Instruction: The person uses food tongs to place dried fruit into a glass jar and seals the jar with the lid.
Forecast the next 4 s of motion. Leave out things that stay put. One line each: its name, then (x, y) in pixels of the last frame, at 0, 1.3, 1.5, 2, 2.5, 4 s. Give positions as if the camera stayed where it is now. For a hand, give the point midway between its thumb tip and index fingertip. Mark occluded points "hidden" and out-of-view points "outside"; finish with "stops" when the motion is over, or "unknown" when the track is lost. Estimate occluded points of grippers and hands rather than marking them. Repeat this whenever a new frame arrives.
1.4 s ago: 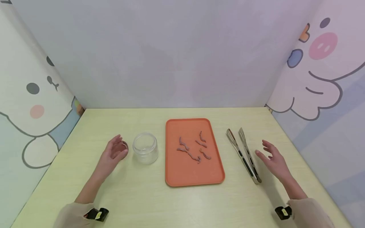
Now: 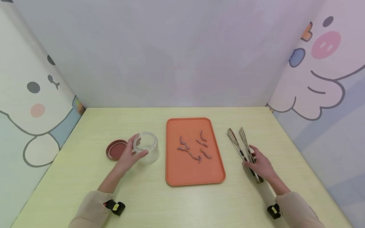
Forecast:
metal food tongs: (247, 156) (246, 139) (240, 141) (229, 155) (228, 160) (227, 156)
right hand: (249, 155) (255, 148) (250, 150) (238, 162) (236, 167) (236, 163)

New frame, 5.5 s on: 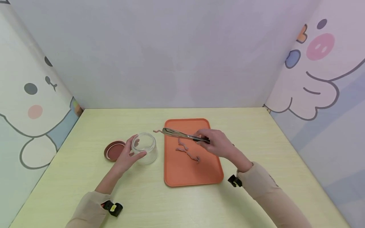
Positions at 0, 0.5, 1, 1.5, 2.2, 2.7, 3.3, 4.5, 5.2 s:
metal food tongs: (186, 136) (171, 139) (164, 141) (172, 136) (209, 129) (216, 137) (213, 142) (214, 142) (210, 137)
dried fruit strip: (159, 131) (146, 136) (140, 140) hidden hidden hidden hidden hidden hidden
dried fruit strip: (200, 137) (200, 137) (200, 137) (200, 137) (200, 137) (200, 137) (200, 137) (201, 136) (196, 131)
right hand: (196, 142) (182, 144) (173, 146) (181, 141) (216, 135) (223, 144) (219, 149) (220, 149) (218, 144)

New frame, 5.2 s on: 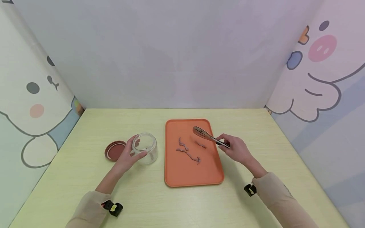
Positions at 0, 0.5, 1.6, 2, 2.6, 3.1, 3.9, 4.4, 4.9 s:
metal food tongs: (211, 137) (201, 133) (169, 137) (162, 140) (166, 135) (196, 132) (222, 148) (224, 151) (221, 152)
dried fruit strip: (197, 131) (184, 127) (149, 133) (143, 137) hidden hidden hidden hidden hidden
right hand: (219, 145) (209, 140) (179, 143) (171, 146) (176, 142) (203, 140) (229, 156) (232, 159) (229, 159)

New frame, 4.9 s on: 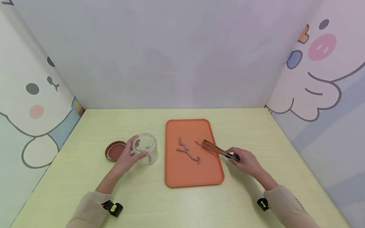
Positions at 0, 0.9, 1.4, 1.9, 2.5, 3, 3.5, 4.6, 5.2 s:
metal food tongs: (221, 151) (221, 150) (222, 147) (222, 140) (210, 135) (196, 135) (177, 140) (185, 135) (197, 144)
dried fruit strip: (200, 144) (200, 143) (201, 140) (198, 131) (186, 127) (169, 126) (150, 135) hidden hidden
right hand: (229, 158) (229, 159) (230, 155) (230, 148) (219, 143) (205, 143) (187, 146) (193, 142) (205, 153)

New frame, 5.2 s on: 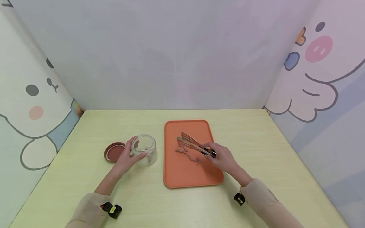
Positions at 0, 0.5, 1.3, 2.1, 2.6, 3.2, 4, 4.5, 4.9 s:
metal food tongs: (196, 145) (199, 151) (197, 151) (200, 152) (204, 148) (205, 141) (187, 134) (171, 137) (165, 141)
dried fruit strip: (185, 149) (185, 149) (185, 149) (184, 145) (186, 141) (185, 133) (164, 127) (147, 132) (141, 137)
right hand: (204, 153) (205, 158) (205, 159) (207, 159) (211, 156) (212, 149) (195, 142) (180, 144) (174, 149)

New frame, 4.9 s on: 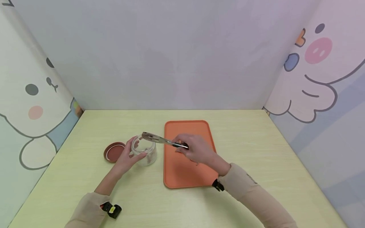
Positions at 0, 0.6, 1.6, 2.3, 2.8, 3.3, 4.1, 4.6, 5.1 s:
metal food tongs: (165, 141) (172, 137) (194, 143) (191, 147) (191, 148) (192, 149) (200, 144) (205, 137) (197, 133)
dried fruit strip: (179, 143) (179, 143) (179, 143) (179, 143) (179, 143) (181, 141) (187, 135) (189, 128) (180, 123)
right hand: (174, 149) (181, 145) (200, 151) (197, 156) (197, 157) (198, 157) (208, 153) (211, 147) (204, 142)

